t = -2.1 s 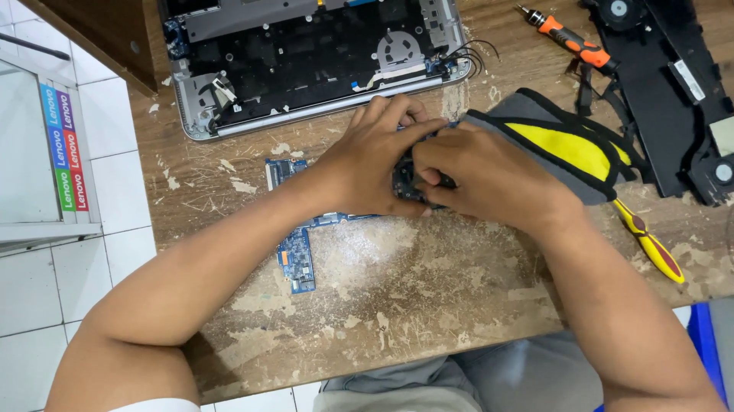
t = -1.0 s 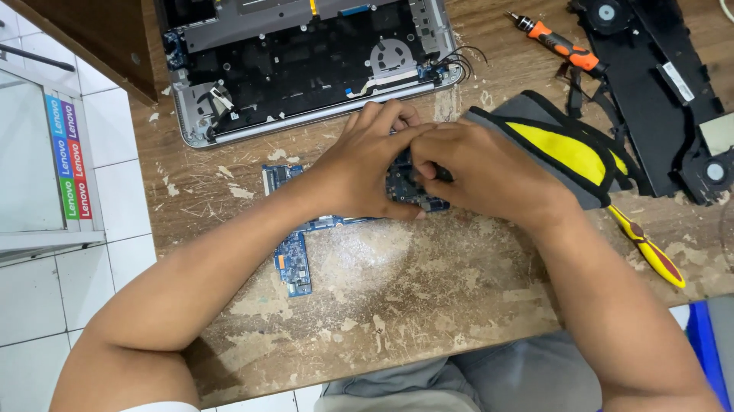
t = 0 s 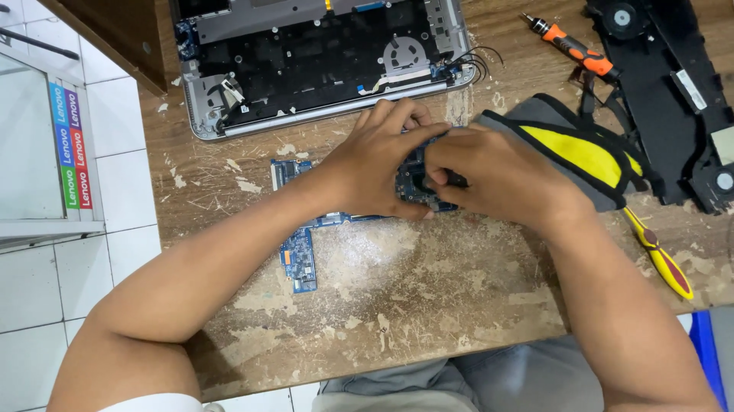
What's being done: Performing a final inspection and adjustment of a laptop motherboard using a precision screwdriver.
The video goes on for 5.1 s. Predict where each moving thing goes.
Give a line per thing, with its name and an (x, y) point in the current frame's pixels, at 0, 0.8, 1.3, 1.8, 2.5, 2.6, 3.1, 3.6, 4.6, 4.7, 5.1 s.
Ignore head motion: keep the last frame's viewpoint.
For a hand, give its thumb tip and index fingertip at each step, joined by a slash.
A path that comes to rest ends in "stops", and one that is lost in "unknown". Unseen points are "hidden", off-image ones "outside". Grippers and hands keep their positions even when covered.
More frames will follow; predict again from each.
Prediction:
grey and yellow cloth with black trim: (559, 151) (549, 153) (543, 153) (556, 152) (539, 153) (542, 154) (554, 152) (556, 152) (578, 146) (577, 145) (548, 152)
right hand: (441, 189)/(448, 186) (435, 197)/(446, 197) (425, 200)/(440, 199) (441, 193)/(446, 186) (423, 191)/(430, 194) (431, 197)/(439, 194) (444, 192)/(448, 192) (442, 194)/(447, 194) (457, 180)/(470, 184) (460, 179)/(474, 178) (430, 190)/(444, 197)

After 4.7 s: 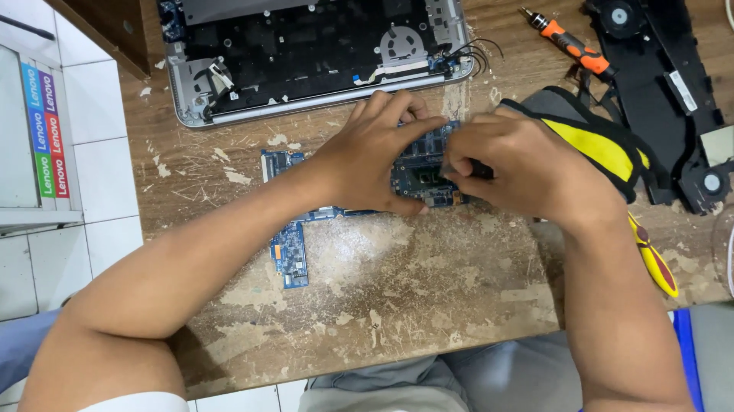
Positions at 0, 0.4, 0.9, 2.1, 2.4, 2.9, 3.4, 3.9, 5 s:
grey and yellow cloth with black trim: (576, 142) (546, 148) (541, 148) (568, 147) (572, 147) (573, 145) (563, 147) (543, 149) (552, 149)
right hand: (457, 174)/(471, 173) (426, 185)/(440, 192) (423, 175)/(428, 180) (452, 182)/(456, 179) (454, 183)/(455, 180) (462, 182)/(461, 180) (441, 171)/(444, 179) (422, 183)/(435, 188) (439, 196)/(447, 190)

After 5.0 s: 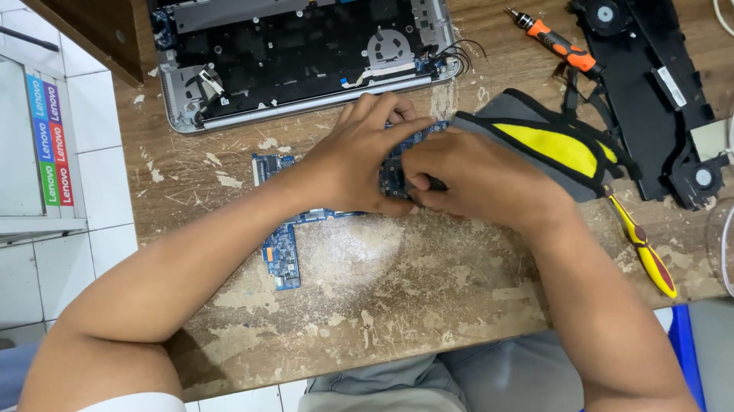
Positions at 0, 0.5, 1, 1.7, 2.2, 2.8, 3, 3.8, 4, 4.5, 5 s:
grey and yellow cloth with black trim: (536, 147) (546, 145) (572, 142) (565, 144) (565, 143) (564, 143) (564, 143) (555, 144) stops
right hand: (427, 195)/(434, 189) (439, 191)/(444, 187) (452, 174)/(456, 172) (438, 173)/(441, 174) (441, 173)/(442, 177) (439, 174)/(442, 178) (438, 175)/(440, 176) (429, 178)/(432, 178) (427, 179)/(430, 179) stops

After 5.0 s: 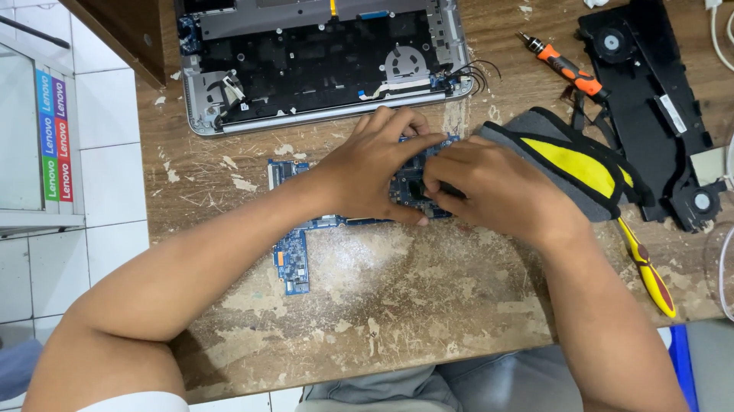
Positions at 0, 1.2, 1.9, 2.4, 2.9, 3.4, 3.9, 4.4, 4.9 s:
grey and yellow cloth with black trim: (559, 164) (548, 165) (540, 165) (540, 166) (552, 164) (541, 166) stops
right hand: (435, 195)/(440, 195) (432, 204)/(432, 206) (421, 202)/(426, 206) (421, 205)/(422, 204) (434, 205)/(436, 201) (417, 202)/(426, 209) stops

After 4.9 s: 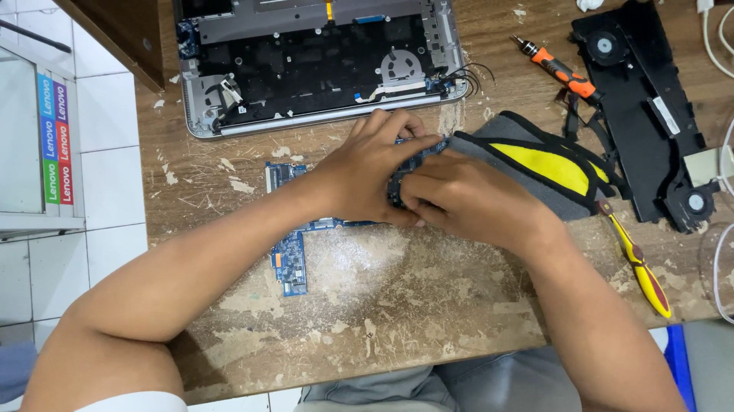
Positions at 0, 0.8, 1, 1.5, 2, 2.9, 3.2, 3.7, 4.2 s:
right hand: (413, 203)/(421, 211) (412, 202)/(423, 213) (418, 201)/(424, 206) (424, 207)/(429, 206) (415, 204)/(423, 210) (427, 207)/(432, 207) (430, 211)/(431, 208) (419, 205)/(426, 209) (416, 203)/(424, 212)

